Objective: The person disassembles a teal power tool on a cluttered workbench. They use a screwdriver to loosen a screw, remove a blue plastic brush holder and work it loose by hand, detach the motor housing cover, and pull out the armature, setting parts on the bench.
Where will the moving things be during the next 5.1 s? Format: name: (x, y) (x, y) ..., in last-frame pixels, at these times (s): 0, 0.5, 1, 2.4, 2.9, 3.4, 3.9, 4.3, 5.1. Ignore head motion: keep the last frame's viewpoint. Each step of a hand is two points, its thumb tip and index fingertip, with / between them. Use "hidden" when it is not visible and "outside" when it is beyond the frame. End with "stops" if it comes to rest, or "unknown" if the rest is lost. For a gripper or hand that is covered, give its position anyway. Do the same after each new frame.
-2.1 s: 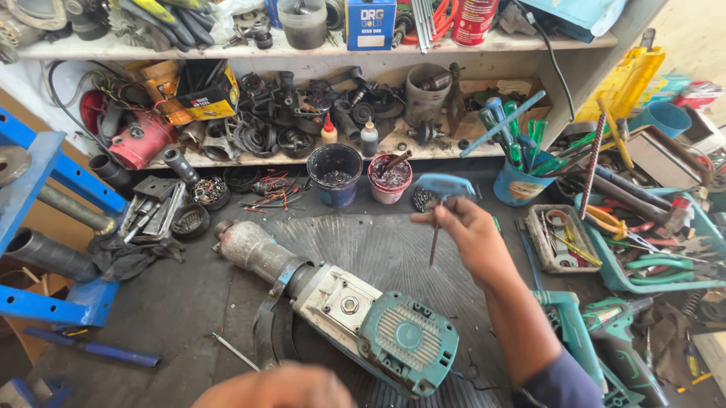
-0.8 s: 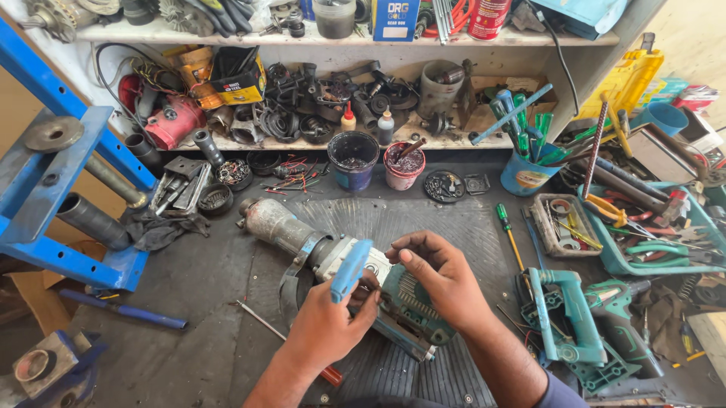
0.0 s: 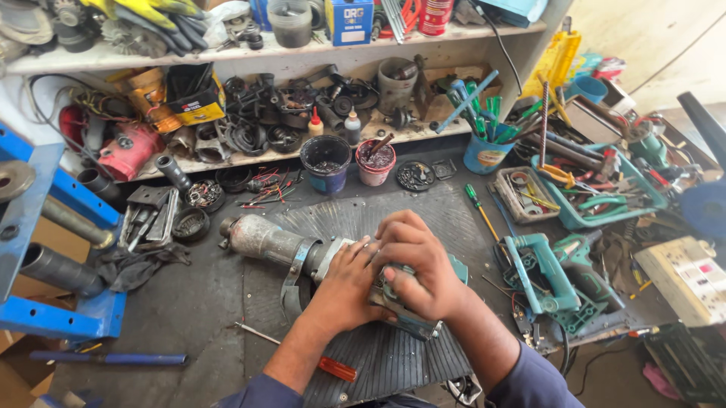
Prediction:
blue T-handle hex key: hidden hidden hidden (396, 264) (400, 262) (380, 272) (370, 280) stops
grey and blue demolition hammer body: (329, 262) (328, 260) (323, 263) (326, 264) (344, 267) (348, 268) (348, 266) (347, 263) (343, 263)
teal motor housing: (437, 283) (437, 283) (437, 283) (437, 283) (437, 283) (440, 288) (446, 287) (434, 285) (423, 293)
left hand: (393, 321)/(385, 249) (388, 317)/(389, 258) (385, 322)/(385, 270) (387, 314)/(389, 256) (390, 304)/(376, 220) unknown
right hand: (388, 281)/(381, 272) (398, 291)/(396, 281) (407, 293)/(412, 299) (396, 298)/(408, 247) (401, 254)/(392, 233) (390, 304)/(392, 286) (385, 306)/(394, 295) (391, 308)/(388, 297) (392, 312)/(391, 296)

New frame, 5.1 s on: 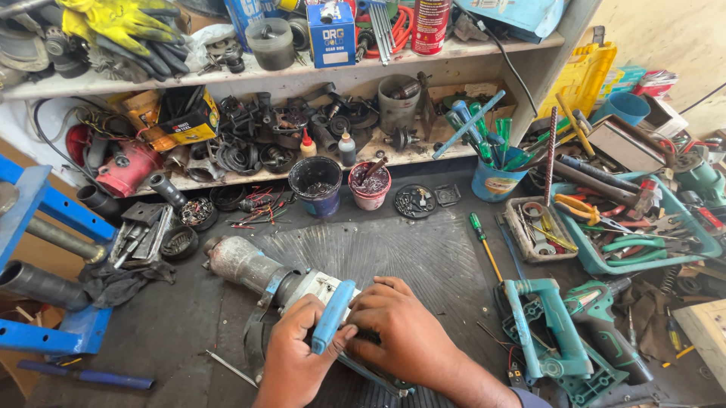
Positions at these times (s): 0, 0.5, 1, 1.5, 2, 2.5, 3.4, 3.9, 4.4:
blue T-handle hex key: (334, 317) (335, 323) (336, 315) (339, 304) (323, 325) (326, 318) (327, 309) (336, 318) (327, 315)
grey and blue demolition hammer body: (306, 292) (302, 291) (291, 289) (299, 286) (309, 290) (305, 293) (308, 301) (295, 301) (295, 301)
left hand: (357, 332)/(334, 330) (314, 327)/(358, 295) (347, 302)/(358, 284) (343, 306)/(346, 298) (309, 306)/(321, 290) (345, 310)/(310, 322) (325, 270)/(343, 290) (341, 347)/(320, 308) (315, 328)/(305, 307)
right hand: (350, 350)/(354, 333) (348, 353)/(346, 341) (351, 355)/(348, 333) (341, 357)/(352, 343) (345, 354)/(350, 339) (350, 352)/(355, 336) (345, 349)/(350, 331) (363, 334)/(370, 296) (345, 331)/(348, 285)

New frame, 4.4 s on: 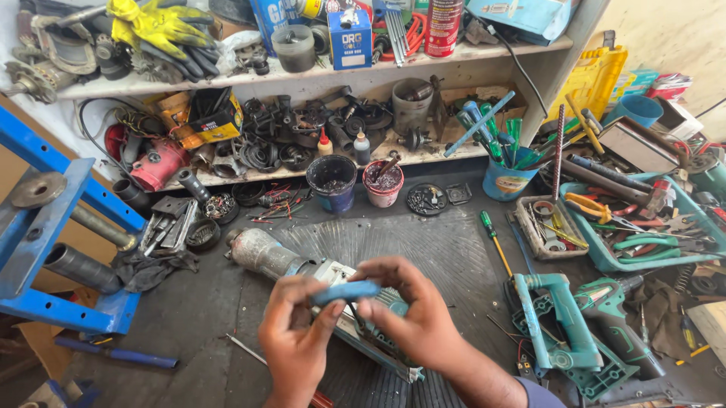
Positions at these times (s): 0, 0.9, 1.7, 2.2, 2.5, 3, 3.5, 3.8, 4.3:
left hand: (335, 308)/(325, 289) (334, 304)/(334, 259) (345, 323)/(340, 278) (334, 333)/(334, 256) (316, 310)/(329, 275) (365, 317)/(357, 307) (352, 318)/(350, 309) (355, 321)/(359, 310) (359, 326)/(355, 312)
right hand: (363, 310)/(366, 268) (359, 363)/(359, 289) (360, 341)/(362, 294) (357, 355)/(355, 280) (374, 289)/(379, 284) (384, 305)/(370, 282) (348, 321)/(348, 302) (355, 318)/(347, 303) (349, 326)/(343, 308)

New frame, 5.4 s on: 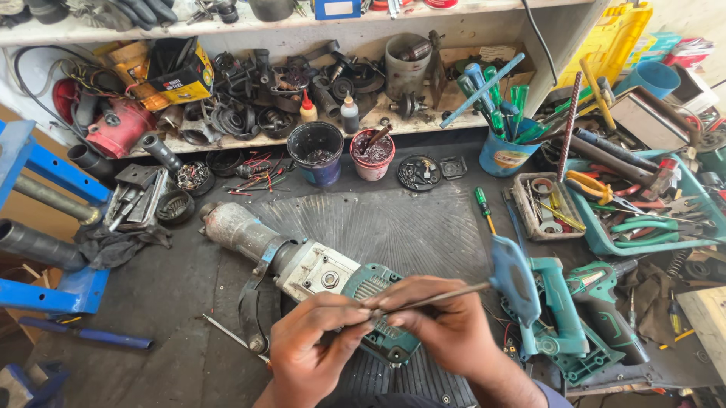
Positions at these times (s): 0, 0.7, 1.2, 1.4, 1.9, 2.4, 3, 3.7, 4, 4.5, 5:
blue T-handle hex key: (499, 282) (459, 236) (466, 229) stops
grey and blue demolition hammer body: (306, 270) (306, 270) (306, 270) (306, 270) (306, 270) (306, 270) (296, 258) (302, 253) (303, 247) stops
teal motor housing: (382, 314) (382, 314) (382, 314) (382, 314) (382, 314) (382, 314) (395, 297) (391, 297) (389, 293) (383, 291) (393, 242)
red-handled screwdriver: (255, 351) (255, 351) (255, 351) (255, 351) (258, 358) (183, 324) stops
small metal screw: (370, 313) (379, 269) (398, 238) (427, 187) hidden hidden hidden hidden hidden hidden hidden
left hand: (365, 321)/(357, 309) (362, 281)/(370, 272) (370, 285)/(365, 245) (318, 293)/(310, 263) outside/(309, 372) (235, 351)/(229, 337) (367, 333)/(386, 240) (368, 339)/(385, 250) (364, 340)/(387, 253) (359, 347)/(383, 253) (340, 352)/(382, 204)
right hand: (394, 315)/(389, 302) (449, 255)/(464, 239) (409, 249)/(406, 233) (423, 188)/(434, 193) (404, 188)/(420, 171) (428, 362)/(461, 314) (407, 345)/(461, 279) (393, 347)/(440, 272) (390, 346)/(441, 273) (387, 360)/(445, 277) (418, 368)/(512, 276)

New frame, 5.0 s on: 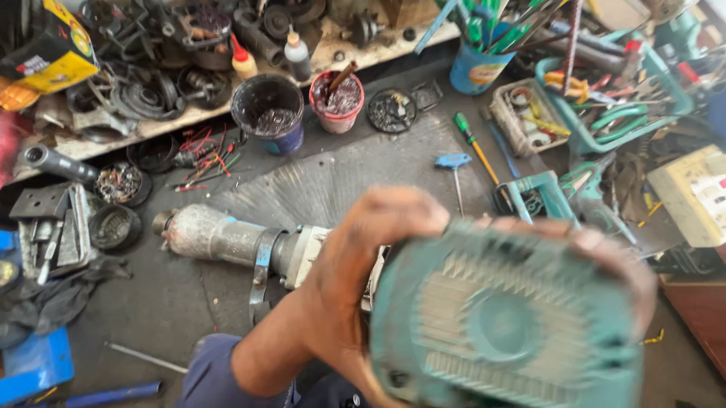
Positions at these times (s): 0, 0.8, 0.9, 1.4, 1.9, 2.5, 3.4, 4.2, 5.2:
grey and blue demolition hammer body: (306, 258) (317, 257) (316, 261) (312, 266) (316, 262) (310, 271) (304, 274) (301, 276) (263, 250)
teal motor housing: (505, 323) (529, 289) (513, 287) (484, 237) (463, 204) stops
motor armature with fan: hidden (412, 281) (412, 281) (412, 281) (412, 281) (399, 315) (382, 353) hidden hidden
left hand: (414, 407)/(416, 221) (390, 342)/(387, 307) (388, 343)/(386, 315) (379, 337)/(384, 327) (385, 335)/(385, 325) (342, 364)/(353, 353) (241, 318)/(216, 318) (254, 347)/(228, 354) (247, 354)/(218, 339)
right hand: (501, 392)/(586, 267) (583, 277)/(528, 246) (563, 276)/(511, 255) (545, 240)/(496, 238) (532, 246)/(528, 252) (436, 267)/(392, 287) (413, 278)/(402, 251) (400, 319)/(405, 222) (372, 288)/(362, 174)

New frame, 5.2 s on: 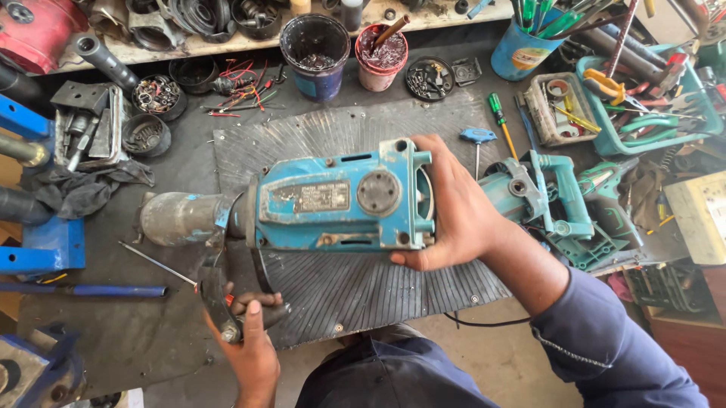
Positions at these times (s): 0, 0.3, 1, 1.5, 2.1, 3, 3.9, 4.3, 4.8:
grey and blue demolition hammer body: (293, 206) (303, 202) (302, 221) (290, 230) (297, 262) (290, 244) (288, 228) (289, 233) (298, 242)
left hand: (258, 304)/(232, 286) (295, 296)/(267, 275) (266, 279)/(247, 267) (266, 292)/(249, 280) (277, 314)/(268, 303) (276, 309)/(260, 299) (276, 309)/(223, 288) (276, 308)/(228, 298) (278, 310)/(232, 303)
right hand: (400, 258)/(412, 144) (400, 243)/(420, 138) (430, 235)/(378, 270) (410, 295)/(372, 332) (420, 359)/(419, 345) (371, 362)/(430, 276) (419, 249)/(427, 231) (388, 239)/(410, 207) (379, 250)/(407, 216)

